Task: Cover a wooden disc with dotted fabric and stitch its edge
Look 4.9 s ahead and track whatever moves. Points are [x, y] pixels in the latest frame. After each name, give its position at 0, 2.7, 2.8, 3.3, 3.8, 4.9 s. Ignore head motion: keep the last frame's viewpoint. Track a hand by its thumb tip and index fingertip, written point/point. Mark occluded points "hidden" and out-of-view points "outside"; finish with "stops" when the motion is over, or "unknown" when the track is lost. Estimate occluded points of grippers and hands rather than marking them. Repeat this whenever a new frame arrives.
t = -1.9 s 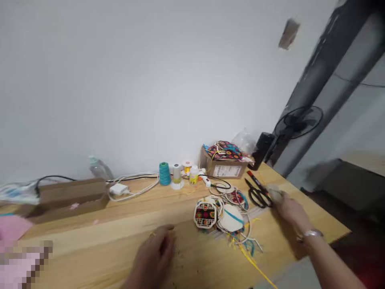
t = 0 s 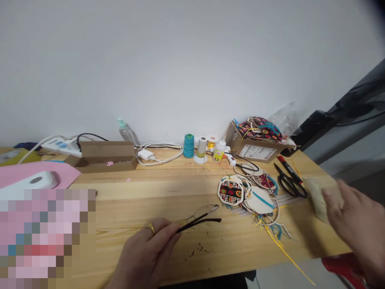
octagonal wooden lattice frame: [231, 191] [231, 191] [230, 190] [218, 196] [202, 202] [201, 202]
black dotted fabric piece: [231, 192] [231, 192] [230, 190] [218, 197] [203, 202] [203, 202]
left hand: [177, 235]/[186, 225] [181, 222]/[176, 199] [195, 214]/[189, 193] unknown

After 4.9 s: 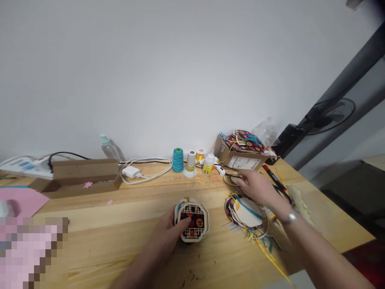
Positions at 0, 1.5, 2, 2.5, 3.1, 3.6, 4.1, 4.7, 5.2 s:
octagonal wooden lattice frame: [192, 222] [196, 232] [191, 220] [189, 228] [189, 223] [198, 213] [202, 205] [207, 194] [207, 194]
black dotted fabric piece: [194, 222] [196, 231] [189, 221] [188, 230] [187, 226] [183, 226] [162, 207] [175, 243] outside
plain octagonal wooden disc: hidden hidden hidden hidden hidden [189, 241] [190, 216] [191, 190] [191, 190]
bunch of teal and yellow cords: hidden [191, 210] [153, 212] [174, 212] [164, 204] [154, 201] [152, 206] [158, 204] [132, 200]
left hand: [195, 216]/[194, 208] [192, 217]/[197, 208] [165, 190]/[156, 205] [189, 207]/[189, 211] [178, 197]/[179, 203] [165, 191]/[160, 207] [153, 189]/[149, 202] [170, 196]/[165, 211] [150, 183]/[143, 199]
right hand: [232, 182]/[236, 181] [208, 218]/[202, 218] [187, 235]/[193, 201] [190, 246]/[187, 206] [193, 221]/[189, 212] [199, 211]/[198, 203] unknown

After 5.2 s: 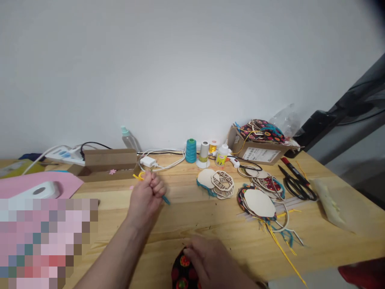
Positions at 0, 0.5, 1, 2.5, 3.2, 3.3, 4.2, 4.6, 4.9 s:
black dotted fabric piece: [185, 271] [210, 226] stops
bunch of teal and yellow cords: [150, 185] [178, 203] [182, 205] [182, 210] [180, 210] [178, 210] [187, 208] [187, 200] [185, 200]
wooden lattice frame with dotted fabric: hidden hidden hidden [257, 184] [196, 188] [191, 184] [182, 187] stops
plain octagonal wooden disc: [260, 203] [260, 203] [260, 203] [278, 186] [212, 191] [207, 186] [199, 183] stops
black dotted fabric piece: hidden hidden hidden hidden hidden hidden hidden [239, 203] [232, 197]
plain octagonal wooden disc: hidden hidden hidden hidden hidden hidden hidden [249, 194] [239, 184]
black dotted fabric piece: hidden hidden hidden hidden [256, 205] [256, 205] [243, 198] [241, 194] [239, 190]
left hand: [166, 170]/[160, 185] [188, 184]/[186, 189] [190, 187]/[189, 191] [195, 192]/[195, 201] [196, 188]/[188, 199] [193, 185]/[183, 197] [194, 187]/[191, 199] [193, 186]/[193, 198] [190, 186]/[194, 192]
right hand: [190, 240]/[190, 253] [208, 190]/[205, 192] [195, 208]/[194, 206] [267, 178]/[262, 176] [206, 205]/[202, 197] [205, 212]/[202, 206] [240, 209]/[240, 189] [253, 196]/[246, 187] [251, 180]/[243, 183]

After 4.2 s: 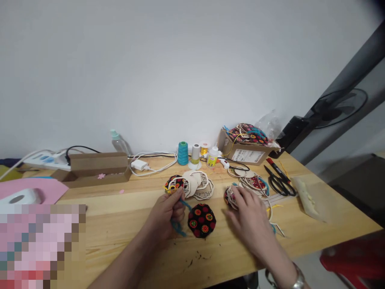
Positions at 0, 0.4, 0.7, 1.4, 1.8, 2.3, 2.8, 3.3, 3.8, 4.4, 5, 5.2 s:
bunch of teal and yellow cords: [179, 209] [178, 201] [177, 201] [173, 209] [167, 201] [158, 191] [160, 193] [163, 196] [177, 201] [182, 202] [178, 202] [179, 200]
black dotted fabric piece: hidden [228, 202] [221, 197] [198, 186] [187, 204] [188, 212] [186, 203] [185, 208] stops
plain octagonal wooden disc: hidden [237, 193] [229, 184] [210, 180] [197, 193] [198, 196] [191, 186] [194, 197] stops
black dotted fabric piece: [231, 197] [229, 193] [227, 189] [221, 180] [206, 188] [207, 185] [205, 187] stops
left hand: [185, 188]/[182, 200] [184, 188]/[184, 199] [182, 188]/[185, 193] [184, 186]/[186, 187] unknown
right hand: [229, 207]/[228, 188] [240, 195]/[234, 186] [238, 179]/[231, 183] [219, 170]/[215, 168] [205, 178]/[200, 182] [211, 174]/[205, 177] [195, 210]/[191, 193] [256, 214]/[256, 218] [207, 185]/[210, 194] [207, 176]/[211, 186] [187, 205]/[187, 206] [195, 193]/[195, 200]

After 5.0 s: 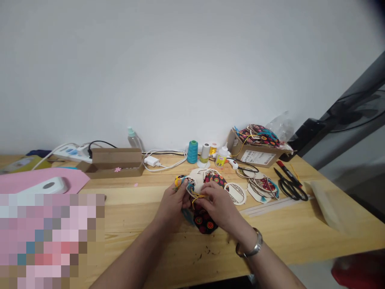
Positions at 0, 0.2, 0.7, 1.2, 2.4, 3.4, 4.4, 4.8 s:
bunch of teal and yellow cords: [189, 197] [191, 195] [184, 195] [193, 201] [190, 199] [184, 201] [195, 186] [213, 180]
left hand: [192, 179]/[189, 189] [189, 178]/[188, 188] [185, 176]/[181, 187] [200, 188]/[200, 194] [191, 180]/[192, 193] [186, 176]/[182, 187] [199, 192]/[202, 197] [201, 195]/[206, 185]
right hand: [198, 200]/[198, 202] [206, 190]/[206, 196] [230, 170]/[228, 177] [204, 184]/[204, 193] [189, 205]/[192, 202] [228, 228]/[222, 221] [197, 187]/[195, 188] [214, 173]/[207, 174]

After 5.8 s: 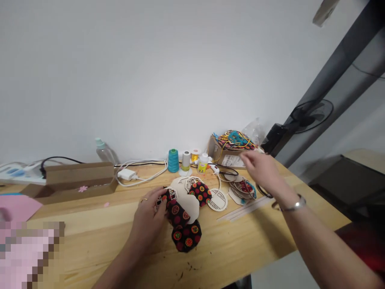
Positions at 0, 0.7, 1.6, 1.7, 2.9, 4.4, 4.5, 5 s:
wooden lattice frame with dotted fabric: [165, 197] [179, 205] [175, 207] stops
thin wooden ring: [241, 189] [243, 190] [195, 213] [194, 213] hidden hidden hidden hidden
round wooden disc: [238, 195] [238, 195] [236, 196] [236, 197] [188, 234] [181, 238] stops
left hand: [168, 197]/[169, 190] [182, 217]/[178, 197] [189, 221]/[192, 203] [190, 226]/[192, 207] [194, 221]/[198, 215] [188, 216]/[201, 228] [189, 217]/[200, 226] [191, 223]/[200, 215]
right hand: [244, 155]/[241, 157] [251, 191]/[251, 195] [227, 190]/[227, 193] [237, 187]/[238, 192] [190, 205]/[188, 191] [197, 194]/[195, 206] [197, 194]/[196, 207] [200, 191]/[201, 206]

